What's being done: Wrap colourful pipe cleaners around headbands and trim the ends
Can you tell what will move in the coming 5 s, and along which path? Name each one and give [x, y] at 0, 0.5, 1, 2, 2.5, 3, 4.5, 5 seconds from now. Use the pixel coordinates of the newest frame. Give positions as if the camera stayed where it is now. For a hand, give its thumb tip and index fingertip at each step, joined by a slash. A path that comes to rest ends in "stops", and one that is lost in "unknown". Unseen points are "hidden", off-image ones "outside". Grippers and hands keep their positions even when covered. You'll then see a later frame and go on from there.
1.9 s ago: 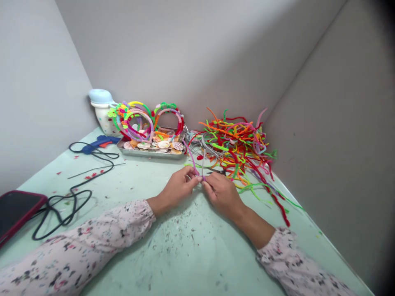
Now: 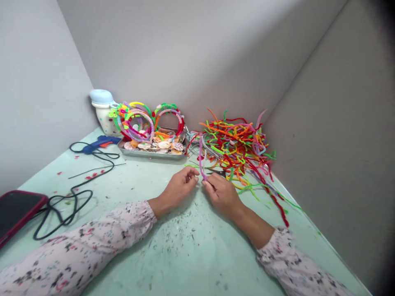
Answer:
partly wrapped multicolour headband: [205, 175] [202, 179] [202, 177] [206, 170] [213, 154] stops
left hand: [198, 178]/[200, 175] [197, 180]/[205, 172] [200, 180]/[201, 179] [199, 179]/[199, 183] [197, 181]/[196, 186] [200, 180]/[201, 172] [201, 179]/[204, 176] [199, 180]/[203, 179]

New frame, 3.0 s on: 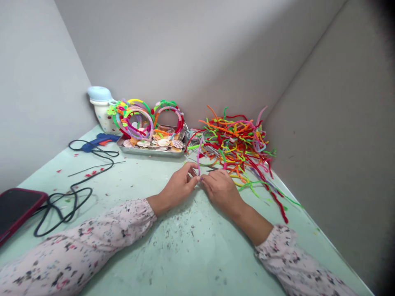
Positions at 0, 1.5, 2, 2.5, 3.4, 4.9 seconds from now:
partly wrapped multicolour headband: [213, 152] [213, 152] [213, 151] [214, 151] [212, 153] [208, 166]
left hand: [199, 177]/[200, 170] [200, 177]/[203, 174] [199, 178]/[202, 177] [199, 177]/[202, 172] [198, 177]/[201, 176] [200, 175]/[199, 179]

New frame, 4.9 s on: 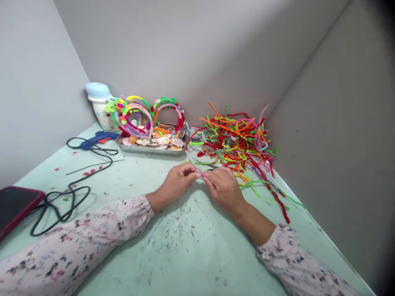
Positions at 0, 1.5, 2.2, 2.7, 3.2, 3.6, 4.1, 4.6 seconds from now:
partly wrapped multicolour headband: [209, 164] [209, 164] [206, 171] [201, 176] [199, 177] [199, 177] [198, 177] [201, 174]
purple pipe cleaner: [193, 163] [188, 165] [183, 167] [178, 170] [177, 169] [177, 168] [177, 169] [183, 166]
left hand: [200, 174]/[200, 178] [200, 174]/[202, 172] [204, 173]/[198, 178] [201, 173]/[196, 187] [198, 175]/[196, 187] [196, 177]/[196, 187] [196, 178]/[195, 186] [201, 167]/[196, 184]

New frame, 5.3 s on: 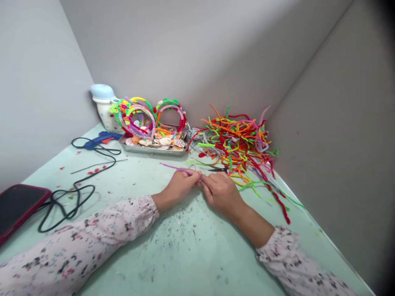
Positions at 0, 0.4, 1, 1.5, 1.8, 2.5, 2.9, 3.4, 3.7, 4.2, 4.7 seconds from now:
partly wrapped multicolour headband: [202, 175] [210, 163] [206, 168] [215, 138] [216, 141] [212, 139] [212, 139] [214, 140] [212, 142] [213, 146] [208, 149]
purple pipe cleaner: [180, 169] [192, 159] [180, 158] [163, 160] [172, 167] [169, 170] [168, 168] [166, 167] [169, 167] stops
left hand: [200, 173]/[198, 186] [209, 166]/[207, 176] [200, 159]/[199, 171] [185, 160]/[185, 172] [190, 166]/[191, 178] [188, 166]/[187, 178] stops
right hand: [205, 184]/[201, 182] [211, 175]/[208, 175] [206, 171]/[202, 163] [199, 165]/[195, 167] [195, 170]/[194, 171] [191, 171]/[191, 172] [191, 171]/[190, 172] [190, 169]/[187, 168] stops

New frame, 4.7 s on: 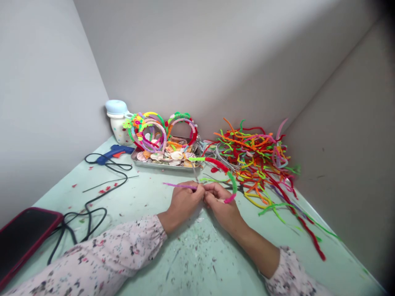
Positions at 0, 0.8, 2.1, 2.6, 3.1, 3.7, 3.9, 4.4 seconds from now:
partly wrapped multicolour headband: [225, 169] [239, 158] [237, 163] [233, 167] [226, 172] [227, 172] [223, 175] [216, 182]
purple pipe cleaner: [185, 187] [192, 177] [205, 173] [206, 174] [205, 175] [205, 173] [205, 175] [204, 184]
left hand: [201, 186]/[201, 199] [204, 185]/[206, 185] [205, 184]/[207, 186] [204, 184]/[205, 189] [204, 185]/[202, 191] stops
right hand: [204, 192]/[202, 191] [211, 187]/[211, 184] [212, 188]/[211, 186] [210, 189]/[210, 188] [210, 193]/[206, 184] [210, 192]/[204, 180] [209, 194]/[204, 181] [209, 197]/[203, 181]

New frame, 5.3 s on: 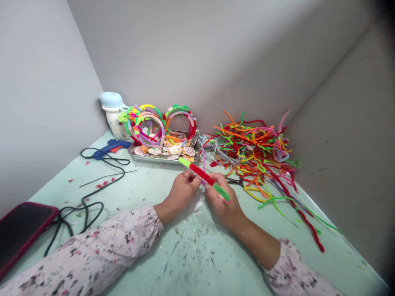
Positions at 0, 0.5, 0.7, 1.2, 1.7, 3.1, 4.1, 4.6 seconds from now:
partly wrapped multicolour headband: [207, 178] [200, 187] [202, 185] [189, 201] [232, 159] [225, 174] [226, 145] [223, 149]
purple pipe cleaner: [204, 160] [204, 161] [205, 161] [202, 161] [203, 171] [206, 176] [210, 183] [209, 182]
left hand: [203, 178]/[199, 183] [202, 178]/[200, 183] [204, 178]/[201, 182] [200, 177]/[198, 184] [201, 176]/[203, 177] [203, 173]/[204, 180] [207, 179]/[208, 187] [204, 181]/[203, 190]
right hand: [209, 187]/[207, 181] [209, 186]/[207, 184] [209, 186]/[207, 184] [209, 190]/[201, 187] [212, 183]/[210, 182] [213, 182]/[211, 180] stops

